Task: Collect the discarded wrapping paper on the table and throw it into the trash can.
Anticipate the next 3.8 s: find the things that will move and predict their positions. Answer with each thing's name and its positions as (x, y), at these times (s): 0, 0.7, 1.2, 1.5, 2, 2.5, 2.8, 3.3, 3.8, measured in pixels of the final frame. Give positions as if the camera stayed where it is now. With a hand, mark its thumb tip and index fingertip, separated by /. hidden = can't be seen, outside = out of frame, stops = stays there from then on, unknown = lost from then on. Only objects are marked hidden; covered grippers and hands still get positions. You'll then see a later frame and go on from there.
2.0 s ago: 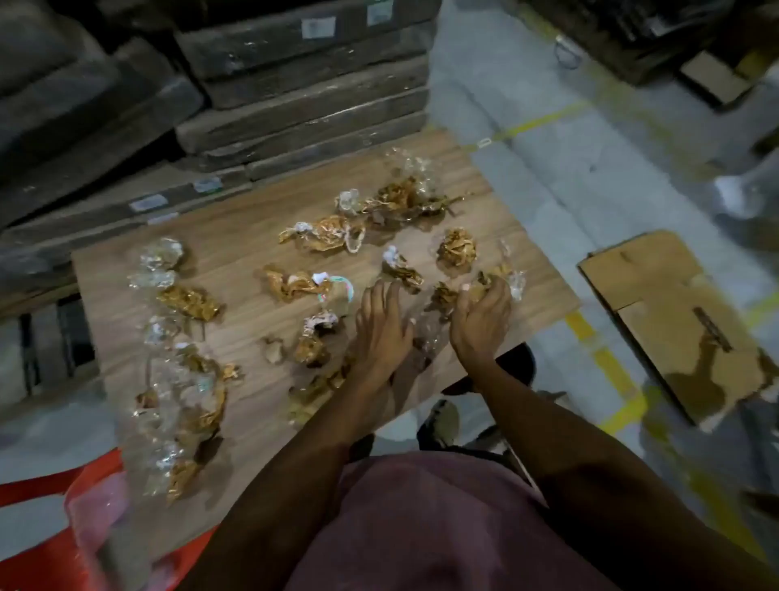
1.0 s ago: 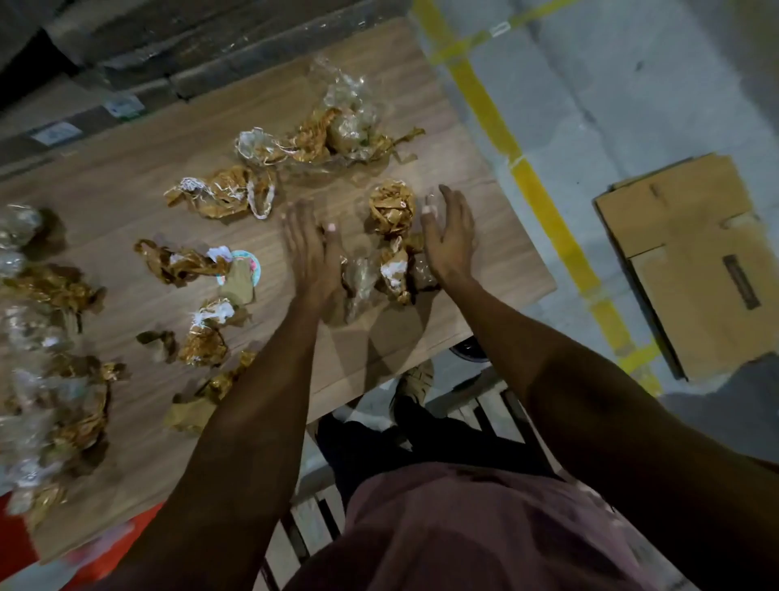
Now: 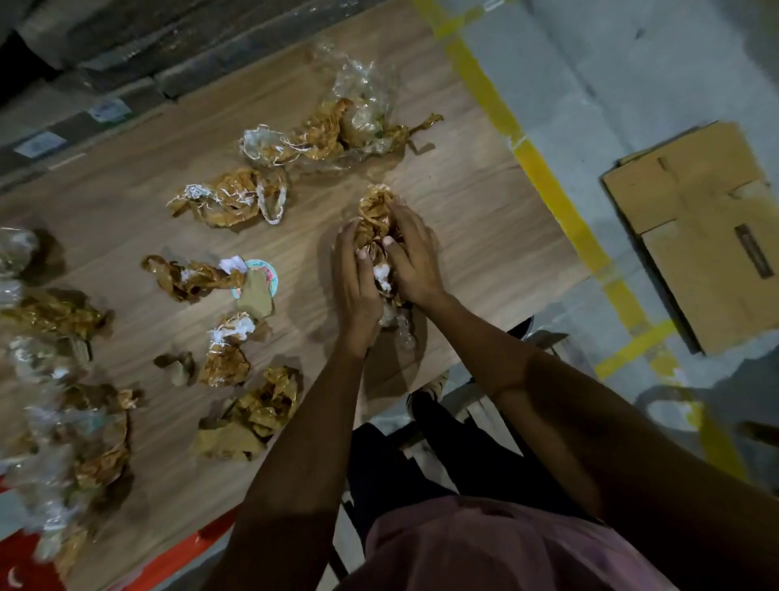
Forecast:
crumpled brown and white wrapping paper bunch: (379, 241) (411, 257) (642, 327) (635, 330) (547, 315) (501, 317) (509, 316) (529, 313) hidden
left hand: (360, 247)/(355, 220) (389, 222)/(412, 219) (634, 296)/(647, 307) (634, 307)/(639, 317) (552, 298)/(547, 301) (516, 290)/(511, 281) (519, 297)/(507, 288) (558, 332)/(565, 343) (471, 297)/(480, 293)
right hand: (386, 233)/(389, 204) (427, 256)/(422, 248) (631, 336)/(623, 343) (619, 340)/(619, 341) (546, 320)/(543, 317) (522, 311)/(507, 309) (526, 317)/(520, 314) (558, 340)/(556, 337) (513, 334)/(521, 324)

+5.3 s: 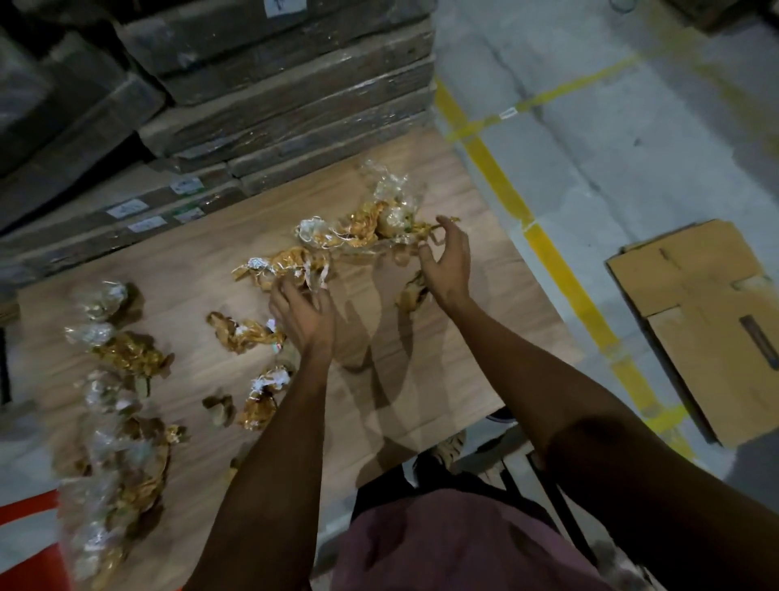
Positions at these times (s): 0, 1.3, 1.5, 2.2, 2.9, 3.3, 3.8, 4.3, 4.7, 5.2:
brown wrapping and clear plastic bunch with string: (355, 229) (351, 265) (367, 278) (388, 315) (390, 311) (394, 326) (456, 330) (601, 399) (584, 410) (515, 391)
left hand: (319, 290)/(293, 277) (335, 237)/(318, 216) (346, 245)/(350, 245) (325, 304)/(316, 292) (376, 294)/(372, 275) (377, 295)/(384, 282) (441, 291)/(455, 271) (639, 373)/(631, 365) (622, 399)/(604, 397) (524, 365)/(519, 379)
right hand: (424, 248)/(436, 224) (352, 239)/(361, 225) (357, 247)/(355, 247) (435, 279)/(426, 273) (385, 291)/(404, 267) (393, 292)/(390, 280) (478, 296)/(471, 274) (653, 382)/(641, 367) (618, 396)/(605, 394) (554, 405)/(538, 401)

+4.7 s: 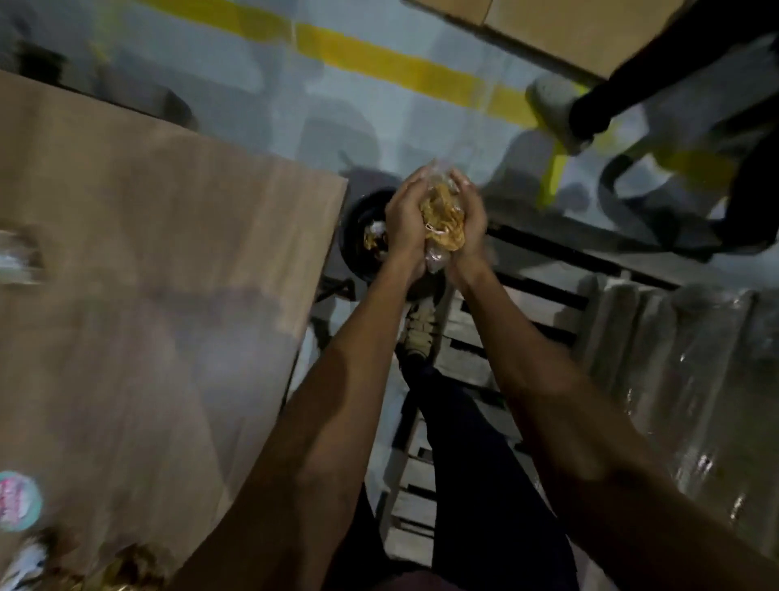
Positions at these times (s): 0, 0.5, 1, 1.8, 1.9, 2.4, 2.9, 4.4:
brown wrapping and clear plastic bunch with string: (442, 217) (402, 238) (378, 238) (378, 238) hidden hidden hidden hidden
crumpled brown paper and cardboard scraps bunch: (73, 567) (73, 567) (73, 567) (73, 567) (73, 567) (73, 567) (73, 567) (93, 578)
left hand: (443, 181)/(441, 188) (372, 215)/(389, 228) (353, 209)/(378, 230) (385, 230)/(401, 251) (363, 238)/(381, 259) (50, 414)/(91, 410) outside outside
right hand: (440, 180)/(436, 184) (437, 222)/(425, 230) (438, 220)/(420, 237) (421, 243)/(410, 243) (414, 238)/(402, 239) (159, 291)/(136, 279) outside outside

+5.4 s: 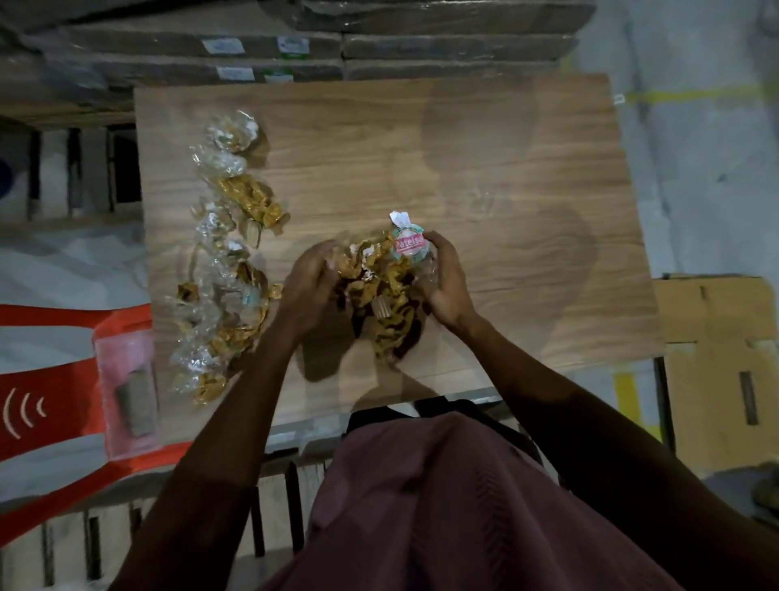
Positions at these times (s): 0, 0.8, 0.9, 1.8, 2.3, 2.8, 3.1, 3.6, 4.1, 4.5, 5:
crumpled brown paper and cardboard scraps bunch: (381, 283) (382, 269) (380, 263) (370, 248) (381, 255) (384, 263) (379, 262) (390, 247) (492, 254) (610, 300) (717, 371)
left hand: (333, 257)/(339, 245) (337, 243)/(317, 225) (346, 245)/(333, 225) (364, 229)/(353, 192) (384, 231)/(391, 216) (375, 231)/(380, 233) (372, 265)/(362, 240) (385, 246)/(379, 237) (485, 250)/(486, 248) (619, 297)/(603, 284) (722, 372)/(715, 368)
right hand: (411, 275)/(427, 239) (409, 255)/(430, 231) (405, 239)/(419, 213) (373, 244)/(379, 217) (364, 260)/(409, 213) (378, 266)/(392, 218) (395, 250)/(389, 225) (381, 254)/(384, 247) (487, 260)/(488, 239) (625, 297)/(618, 282) (703, 373)/(697, 361)

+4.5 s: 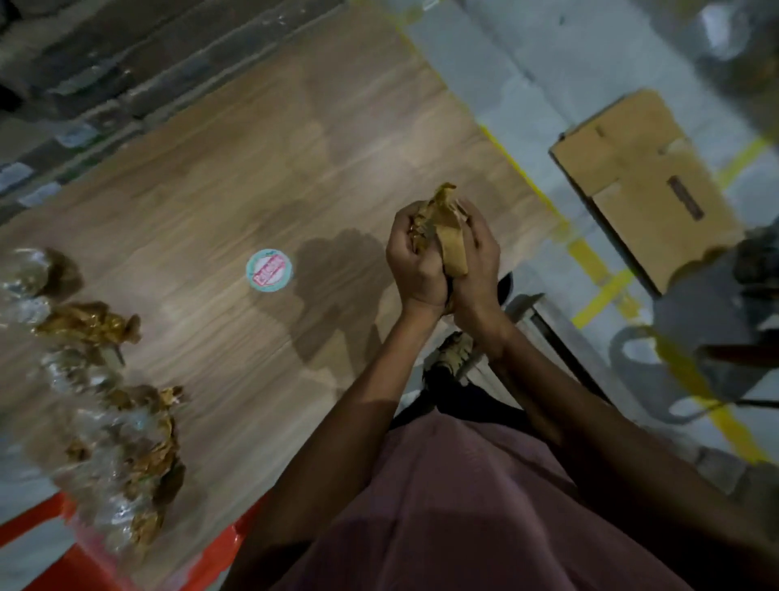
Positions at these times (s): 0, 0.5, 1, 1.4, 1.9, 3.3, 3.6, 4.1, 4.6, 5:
crumpled brown paper and cardboard scraps bunch: (441, 228) (602, 217) (533, 258) (504, 264) (502, 278) hidden hidden hidden hidden hidden
clear plastic and brown wrapping bunch: (97, 402) (97, 402) (97, 402) (97, 402) (97, 402) (97, 402) (97, 402) (108, 406) (113, 413) (127, 405)
left hand: (439, 223)/(433, 214) (599, 219)/(595, 217) (535, 243)/(517, 256) (496, 238)/(496, 245) (494, 260)/(487, 269) (147, 427)/(162, 415) (95, 479)/(75, 475) (125, 441)/(80, 491) (146, 424)/(94, 479) (162, 426)/(90, 460)
right hand: (452, 216)/(451, 201) (591, 225)/(583, 216) (537, 254)/(521, 260) (513, 255)/(500, 262) (528, 269)/(520, 267) (215, 319)/(195, 320) (174, 341)/(159, 337) (66, 389)/(54, 364) (72, 407)/(43, 375) (88, 403)/(58, 391)

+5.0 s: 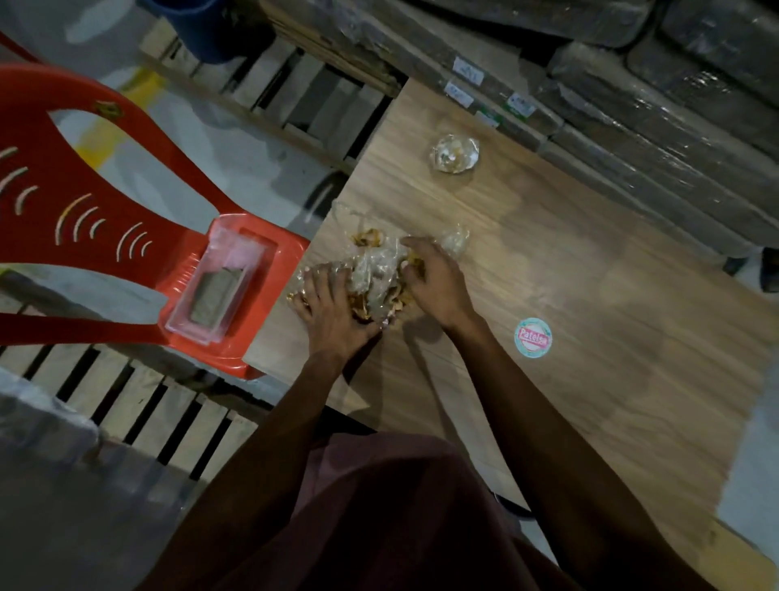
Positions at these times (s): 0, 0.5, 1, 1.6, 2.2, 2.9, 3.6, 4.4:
clear plastic and brown wrapping bunch: (380, 271) (402, 278) (390, 290) (401, 288) (405, 282) (434, 303) (491, 350) outside
left hand: (389, 317)/(340, 270) (374, 316)/(363, 261) (395, 344)/(396, 267) (402, 334)/(408, 273) (409, 331)/(408, 264) (437, 337)/(447, 275) (457, 382)/(501, 341) outside
right hand: (407, 267)/(404, 238) (431, 244)/(442, 226) (399, 291)/(411, 256) (443, 179)/(469, 152) (426, 250)/(436, 229) (452, 296)/(456, 287) (482, 356)/(556, 326) outside

